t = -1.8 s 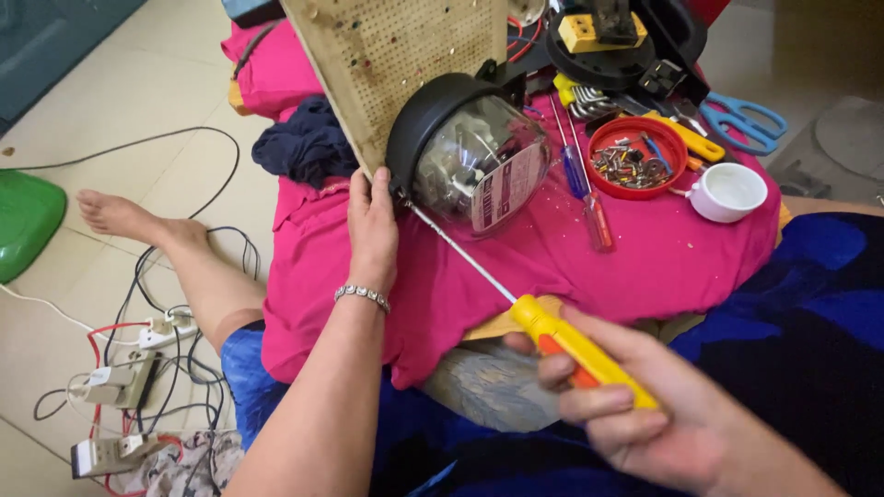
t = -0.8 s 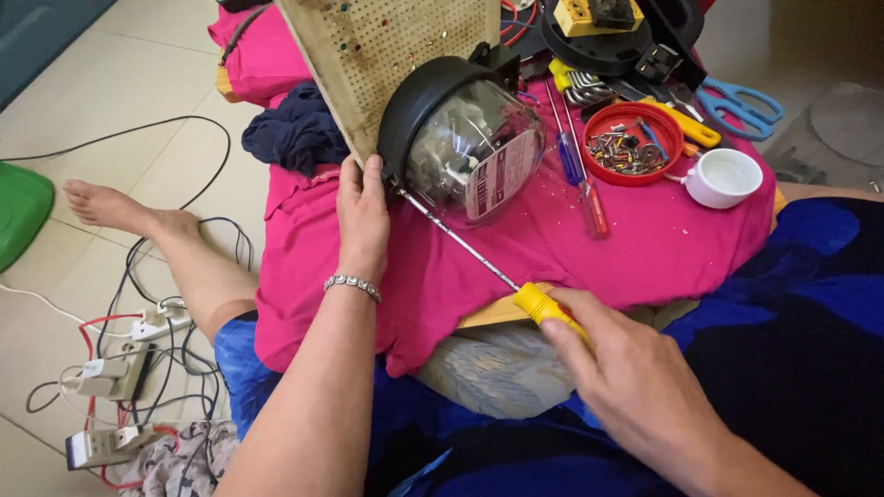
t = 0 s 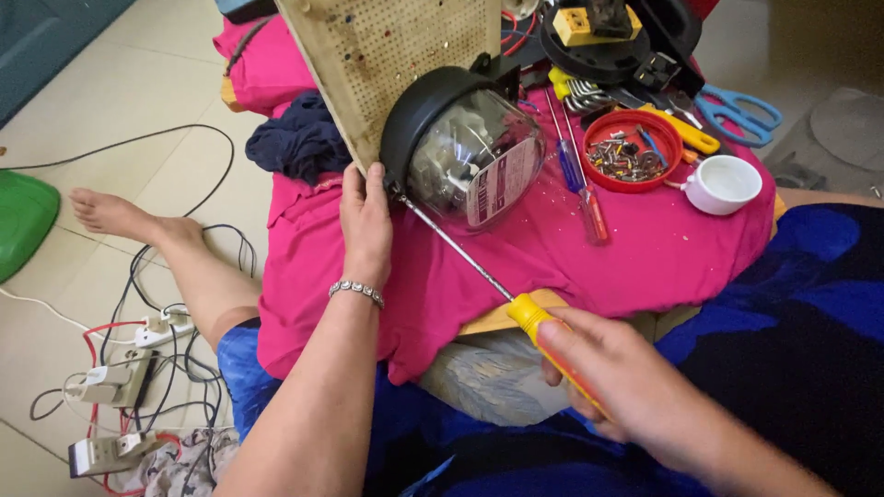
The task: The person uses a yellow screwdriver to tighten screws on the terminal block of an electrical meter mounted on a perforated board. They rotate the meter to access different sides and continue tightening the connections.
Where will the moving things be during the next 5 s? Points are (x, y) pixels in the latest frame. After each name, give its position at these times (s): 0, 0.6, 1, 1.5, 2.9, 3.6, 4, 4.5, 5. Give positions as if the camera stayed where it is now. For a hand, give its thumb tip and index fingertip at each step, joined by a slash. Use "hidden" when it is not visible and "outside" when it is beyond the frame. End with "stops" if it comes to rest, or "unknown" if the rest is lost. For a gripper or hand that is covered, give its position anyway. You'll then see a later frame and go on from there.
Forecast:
yellow and red screwdriver: (525, 312) (526, 311) (515, 314) (516, 311) (521, 309) (520, 308) (664, 314) (593, 246) (548, 213)
left hand: (375, 171)/(380, 159) (373, 177)/(379, 166) (372, 174)/(379, 167) (370, 177)/(374, 164) (372, 173)/(379, 166) (378, 168)/(386, 162) (375, 161)/(375, 139) (376, 154)/(378, 135) (380, 140)/(371, 131)
right hand: (551, 328)/(530, 348) (546, 330)/(533, 310) (529, 359)/(521, 312) (560, 311)/(508, 326) (562, 307)/(511, 332) (540, 312)/(509, 318) (685, 325)/(669, 336) (597, 264)/(601, 242) (547, 187)/(548, 185)

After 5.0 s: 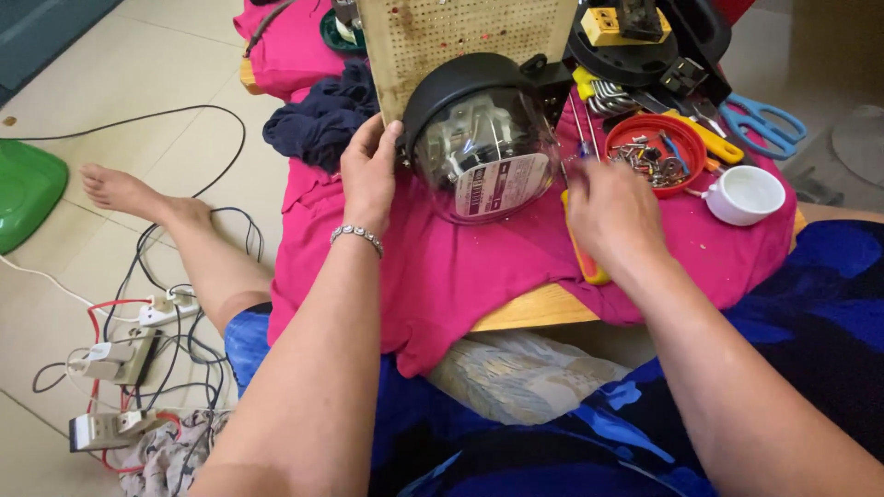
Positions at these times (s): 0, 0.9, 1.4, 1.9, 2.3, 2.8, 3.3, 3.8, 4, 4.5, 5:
yellow and red screwdriver: (570, 207) hidden hidden hidden hidden (568, 251) stops
electric meter on perforated board: (477, 99) (479, 114) (479, 115) (485, 111) (504, 111) (434, 162) (419, 183) (425, 192) (419, 191) (429, 194) (421, 179)
left hand: (402, 122)/(392, 112) (441, 133)/(418, 150) (437, 144)/(409, 165) (430, 129)/(413, 150) (418, 83)/(406, 60) (372, 66)/(390, 101) (378, 92)/(382, 115) (247, 152)/(303, 137) (301, 163)/(325, 147) (310, 167)/(341, 163) (286, 149)/(343, 138)
right hand: (572, 180)/(571, 179) (538, 135)/(539, 161) (526, 133)/(538, 146) (545, 122)/(536, 146) (580, 110)/(483, 138) (489, 149)/(383, 196) (462, 168)/(364, 219) (492, 188)/(476, 211) (550, 189)/(555, 179) (543, 182)/(551, 186) (543, 183)/(555, 177)

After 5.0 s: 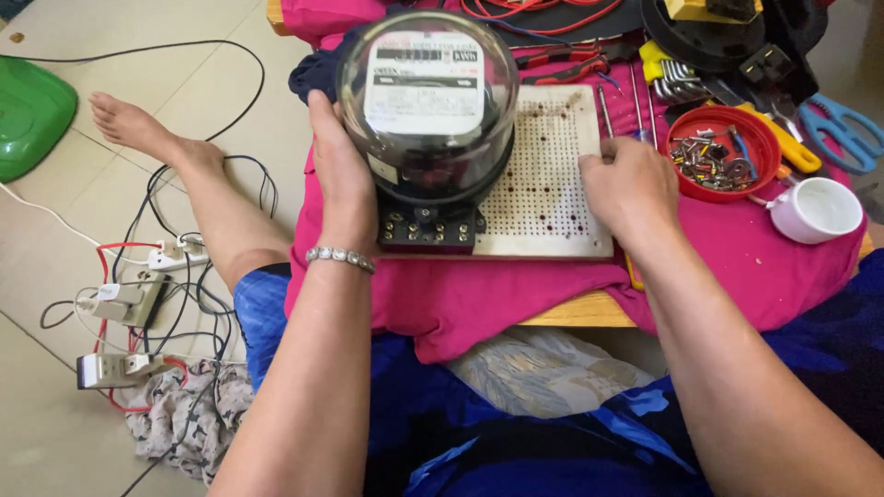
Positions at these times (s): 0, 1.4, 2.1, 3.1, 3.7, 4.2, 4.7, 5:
left hand: (310, 101)/(373, 91) (339, 139)/(371, 141) (339, 135)/(374, 130) (412, 258)/(380, 199) (439, 257)/(387, 202) (439, 255)/(387, 203) (436, 257)/(387, 210) (435, 259)/(386, 210)
right hand: (592, 160)/(604, 154) (609, 184)/(603, 165) (603, 186)/(601, 169) (601, 188)/(599, 171) (471, 262)/(492, 214) stops

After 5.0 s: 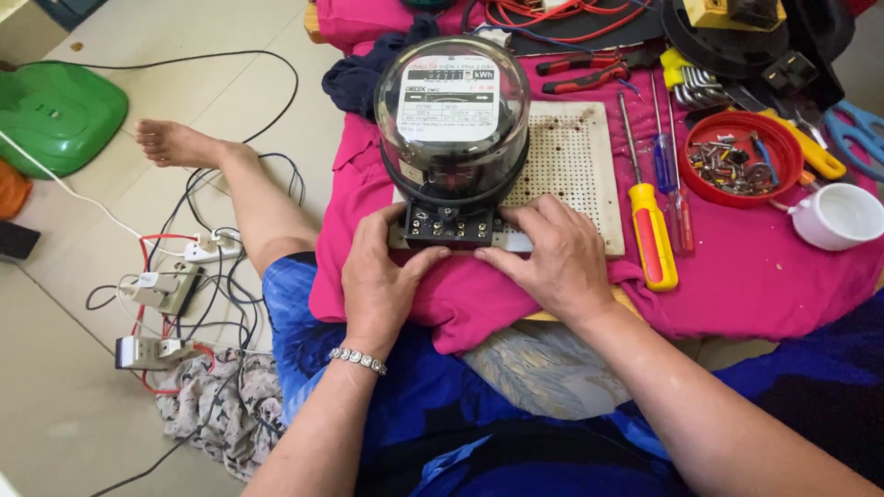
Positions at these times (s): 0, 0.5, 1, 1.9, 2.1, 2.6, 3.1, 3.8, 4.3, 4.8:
left hand: (452, 254)/(406, 207) (453, 248)/(409, 209) (445, 239)/(410, 199) (612, 254)/(585, 179) (621, 256)/(590, 190) (619, 257)/(590, 187) (618, 255)/(593, 195) (620, 259)/(595, 198) (600, 250)/(606, 213) (500, 200)/(371, 154)
right hand: (483, 254)/(505, 216) (480, 252)/(510, 218) (493, 254)/(508, 219) (618, 199)/(618, 189) (637, 187)/(634, 179) (645, 175)/(644, 173) (645, 179)/(642, 168) (650, 178)/(649, 168) (652, 114)/(651, 109) (586, 114)/(605, 104)

